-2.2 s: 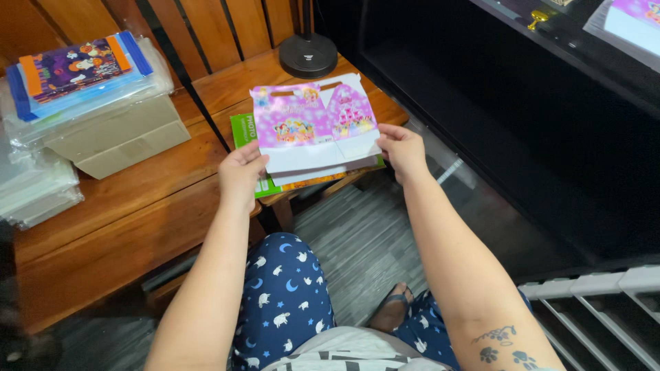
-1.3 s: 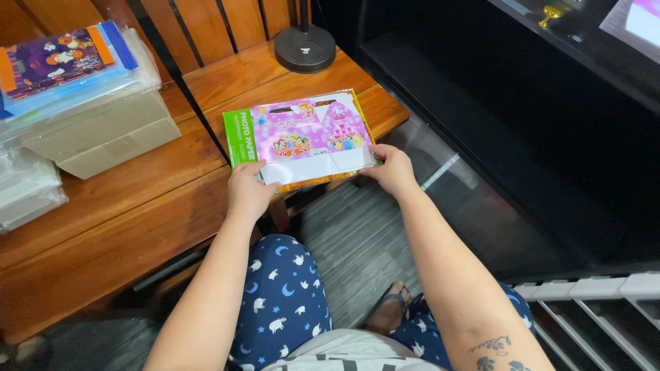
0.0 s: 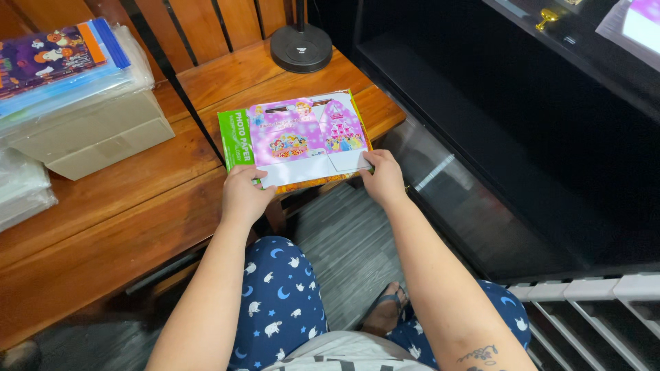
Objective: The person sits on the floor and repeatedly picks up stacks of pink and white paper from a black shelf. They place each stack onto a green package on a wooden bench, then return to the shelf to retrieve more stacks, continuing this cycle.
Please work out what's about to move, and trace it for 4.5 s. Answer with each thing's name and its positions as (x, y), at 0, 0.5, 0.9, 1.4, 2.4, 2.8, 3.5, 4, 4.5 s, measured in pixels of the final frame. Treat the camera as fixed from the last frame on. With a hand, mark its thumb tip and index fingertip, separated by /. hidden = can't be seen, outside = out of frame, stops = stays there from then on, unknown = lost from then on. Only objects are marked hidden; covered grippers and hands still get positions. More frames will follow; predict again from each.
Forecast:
pink and white princess-print paper box sheet: (646, 21) (646, 21) (646, 21) outside outside outside outside outside outside
left hand: (274, 189)/(264, 173) (298, 139)/(286, 128) (479, 72)/(483, 71) (599, 52)/(563, 32) (654, 28)/(651, 11) (651, 27)/(648, 9) (643, 29)/(625, 9) (650, 28)/(635, 4) (602, 33)/outside
right hand: (361, 171)/(365, 154) (438, 153)/(443, 139) outside outside outside outside outside outside outside

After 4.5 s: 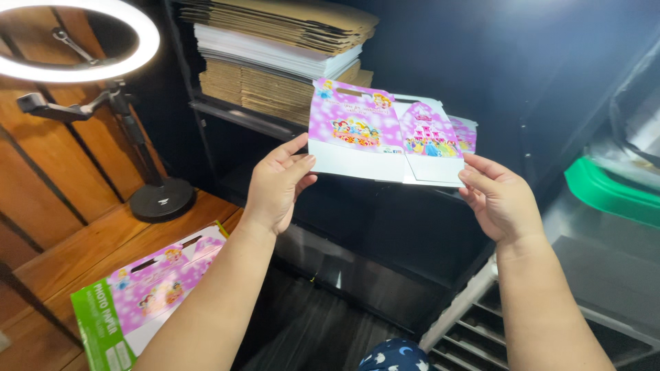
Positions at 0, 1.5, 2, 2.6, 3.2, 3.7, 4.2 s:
pink and white princess-print paper box sheet: (385, 134) (167, 268) (170, 283) stops
left hand: (314, 159)/(305, 137) (120, 327)/(104, 311) (127, 342)/(111, 331) (138, 354)/(122, 340) (136, 355)/(117, 345) (140, 290)/(134, 284) (283, 177)/(285, 176)
right hand: (457, 172)/(463, 156) (239, 263)/(240, 247) (240, 279)/(239, 261) (233, 293)/(237, 269) (239, 290)/(239, 268) (300, 231)/(298, 219) (493, 148)/(492, 145)

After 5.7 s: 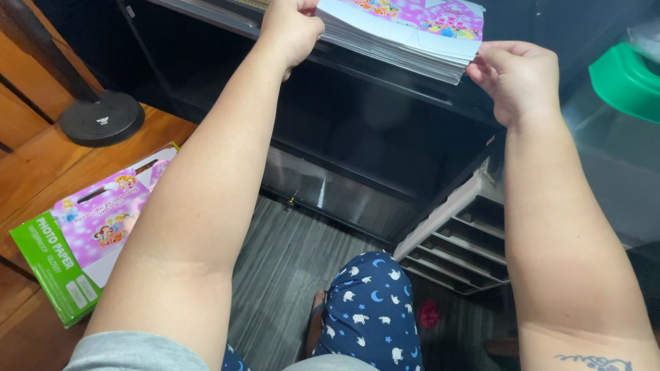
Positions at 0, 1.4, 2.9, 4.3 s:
pink and white princess-print paper box sheet: (402, 21) (399, 16) (335, 17) (229, 53)
left hand: (315, 30)/(324, 18) (322, 20)/(317, 12) (225, 32)/(220, 17) (131, 86)/(122, 61)
right hand: (480, 49)/(477, 50) (470, 56)/(481, 47) (422, 45)/(437, 27) (336, 89)/(341, 60)

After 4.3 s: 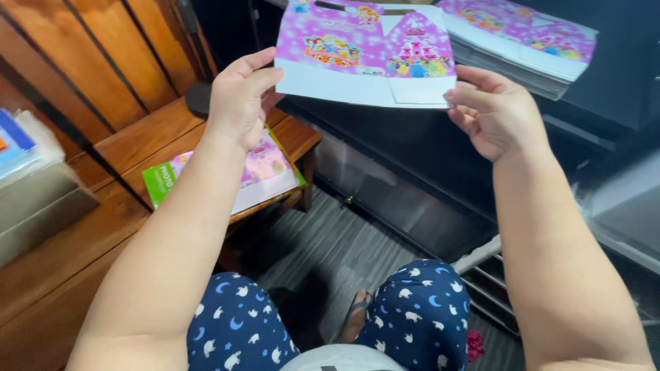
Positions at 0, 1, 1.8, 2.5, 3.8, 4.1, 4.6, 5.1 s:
pink and white princess-print paper box sheet: (365, 54) (220, 165) (222, 174) (219, 174) (219, 174) (222, 174) (237, 167) (237, 167)
left hand: (281, 72)/(276, 52) (185, 203)/(174, 192) (192, 219)/(183, 208) (210, 228)/(190, 211) (208, 228)/(192, 217) (208, 226)/(186, 216) (259, 112)/(252, 107) (411, 43)/(409, 38)
right hand: (447, 95)/(453, 70) (288, 168)/(290, 156) (283, 186)/(284, 171) (278, 195)/(285, 176) (280, 206)/(284, 180) (282, 202)/(287, 176) (417, 107)/(418, 95) (610, 71)/(614, 64)

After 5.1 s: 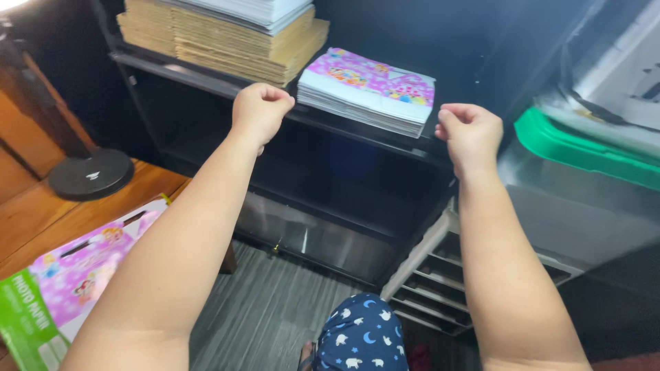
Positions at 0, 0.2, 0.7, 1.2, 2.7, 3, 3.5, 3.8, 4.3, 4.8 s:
pink and white princess-print paper box sheet: (368, 85) (368, 85) (369, 84) (371, 83) (369, 115) (347, 123) (245, 144) (173, 158) (103, 205) (105, 253)
left hand: (289, 103)/(287, 99) (307, 90)/(293, 79) (308, 99)/(311, 86) (302, 98)/(303, 73) (290, 98)/(286, 86) (258, 109)/(248, 96) (137, 146)/(125, 145) (59, 188)/(50, 176) (13, 273)/outside (40, 320)/(25, 310)
right hand: (442, 112)/(443, 106) (441, 114)/(443, 108) (431, 114)/(434, 110) (434, 112)/(429, 110) (435, 126)/(438, 118) (417, 128)/(421, 117) (327, 141)/(327, 127) (266, 161)/(267, 147) (200, 204)/(200, 187) (188, 237)/(185, 223)

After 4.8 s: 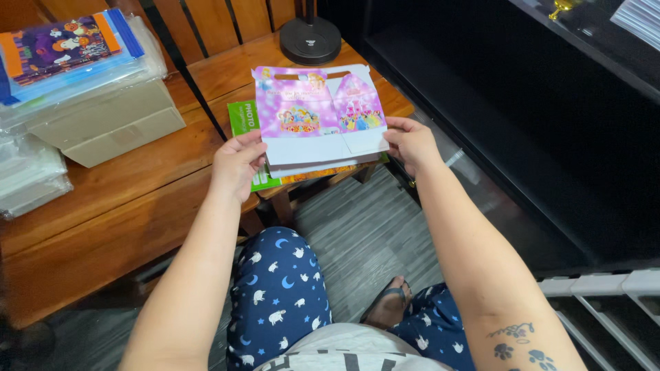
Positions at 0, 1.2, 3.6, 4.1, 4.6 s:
pink and white princess-print paper box sheet: (320, 115) (310, 129) (330, 129) stops
left hand: (267, 146)/(260, 134) (265, 165)/(259, 152) unknown
right hand: (381, 134)/(384, 120) (364, 148)/(368, 135) (435, 211)/(438, 188) outside outside

